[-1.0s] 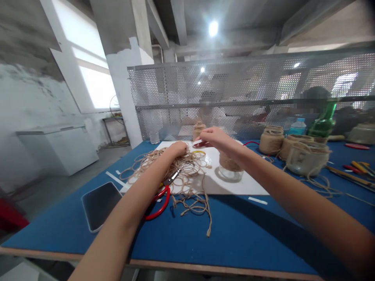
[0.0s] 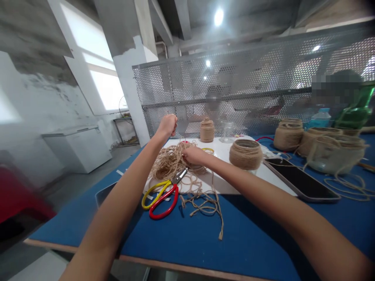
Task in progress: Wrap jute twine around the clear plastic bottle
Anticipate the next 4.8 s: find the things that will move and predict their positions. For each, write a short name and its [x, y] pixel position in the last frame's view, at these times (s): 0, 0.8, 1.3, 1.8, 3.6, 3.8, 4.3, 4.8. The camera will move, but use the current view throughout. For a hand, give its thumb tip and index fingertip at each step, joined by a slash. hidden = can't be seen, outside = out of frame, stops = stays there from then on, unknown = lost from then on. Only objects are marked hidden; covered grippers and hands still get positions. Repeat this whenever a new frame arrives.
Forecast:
length of jute twine: [213, 181] [213, 181] [213, 181] [213, 181] [220, 169] [231, 172] [227, 175] [237, 125]
right hand: [186, 158]/[184, 159] [204, 131]/[204, 135] [208, 132]/[205, 132] [219, 96]/[218, 105] unknown

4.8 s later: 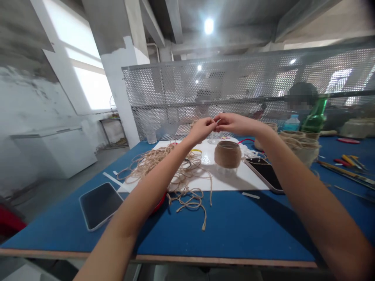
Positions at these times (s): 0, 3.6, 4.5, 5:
length of jute twine: [213, 129] [213, 138] [186, 113] [197, 106]
left hand: [214, 125]/[214, 129] [175, 143]/[182, 142] [150, 104]/[146, 105] [135, 107]/[121, 114]
right hand: [217, 128]/[212, 126] [247, 129]/[251, 128] [224, 124]/[227, 135] [264, 110]/[268, 116]

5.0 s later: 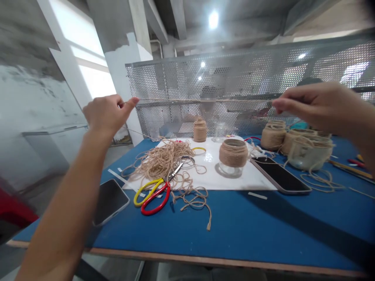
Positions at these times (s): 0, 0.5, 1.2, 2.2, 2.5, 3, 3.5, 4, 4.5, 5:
clear jar half wrapped in twine: [233, 157] [233, 157] [233, 157] [232, 156] [239, 158] [235, 171] [235, 172] [235, 170] [233, 169] [250, 183]
length of jute twine: [205, 101] [206, 135] [212, 150] [213, 161] [218, 162] [224, 174] [225, 174] [221, 167] [198, 146] [205, 170]
left hand: [139, 102]/[125, 110] [146, 131]/[140, 133] [204, 150]/[201, 155] [210, 161]/[211, 166] [216, 163]/[214, 168] [226, 176]/[221, 183] [226, 176]/[222, 182] [222, 169]/[217, 176] [195, 147]/[193, 154] [205, 173]/[200, 177]
right hand: [277, 105]/[281, 111] [261, 128]/[270, 134] [226, 152]/[226, 158] [228, 144]/[228, 149] [234, 134]/[234, 143] [233, 148]/[229, 155] [232, 165]/[229, 155] [233, 152]/[231, 154] [229, 144]/[237, 151] [254, 157]/[250, 163]

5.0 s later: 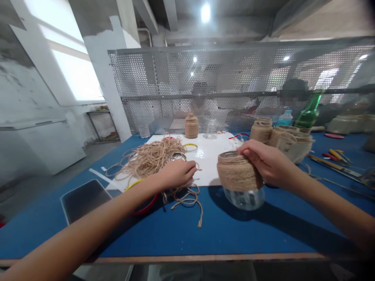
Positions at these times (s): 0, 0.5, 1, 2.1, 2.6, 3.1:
clear jar half wrapped in twine: [241, 180] [223, 154] [233, 149] stops
red and yellow scissors: [148, 195] [148, 195] [148, 195] [130, 185] hidden hidden
length of jute twine: [196, 168] [193, 154] [204, 152] [214, 152] [226, 147] [229, 149]
left hand: [196, 170]/[191, 174] [192, 156]/[192, 160] [199, 148]/[202, 148] [125, 188]/[120, 188] unknown
right hand: [245, 153]/[241, 159] [229, 140]/[226, 146] [202, 151]/[198, 156] [214, 146]/[214, 155] [224, 140]/[223, 147] [225, 137]/[225, 145]

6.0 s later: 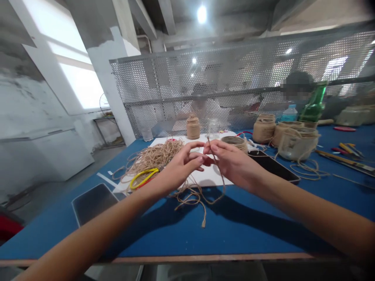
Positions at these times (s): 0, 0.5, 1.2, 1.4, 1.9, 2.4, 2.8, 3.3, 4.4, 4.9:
clear jar half wrapped in twine: [234, 147] [234, 147] [229, 156] [230, 154] [229, 163] [227, 167] [227, 167] [227, 167] stops
length of jute twine: [214, 156] [218, 165] [211, 159] [213, 160] [215, 165] [214, 166] [215, 166] stops
left hand: [202, 155]/[204, 146] [217, 143]/[214, 136] [213, 161]/[213, 164] [214, 164]/[214, 167] [214, 170]/[214, 172] [214, 169]/[214, 172] [215, 170]/[214, 173] [217, 170]/[210, 173] [221, 170]/[215, 172] [218, 169]/[214, 169]
right hand: [211, 147]/[207, 153] [213, 140]/[204, 143] [226, 145]/[233, 153] [225, 142]/[236, 150] [219, 139]/[231, 149] [216, 151]/[225, 156] [226, 170]/[224, 156] [229, 169]/[227, 156] [222, 150]/[232, 156] [229, 160]/[220, 144]

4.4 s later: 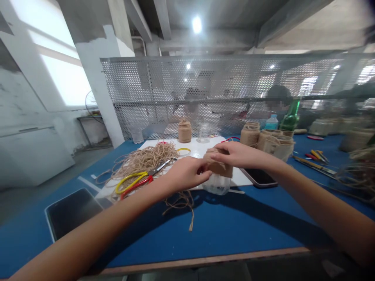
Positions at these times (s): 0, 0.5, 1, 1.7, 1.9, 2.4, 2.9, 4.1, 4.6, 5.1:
right hand: [211, 154]/[220, 160] [217, 164]/[209, 148] [222, 173]/[209, 145] [217, 172]/[208, 149] [219, 173]/[209, 149] [219, 174]/[209, 147] [219, 174]/[209, 150] [217, 148]/[227, 158] [222, 150]/[232, 160] [224, 152]/[234, 161]

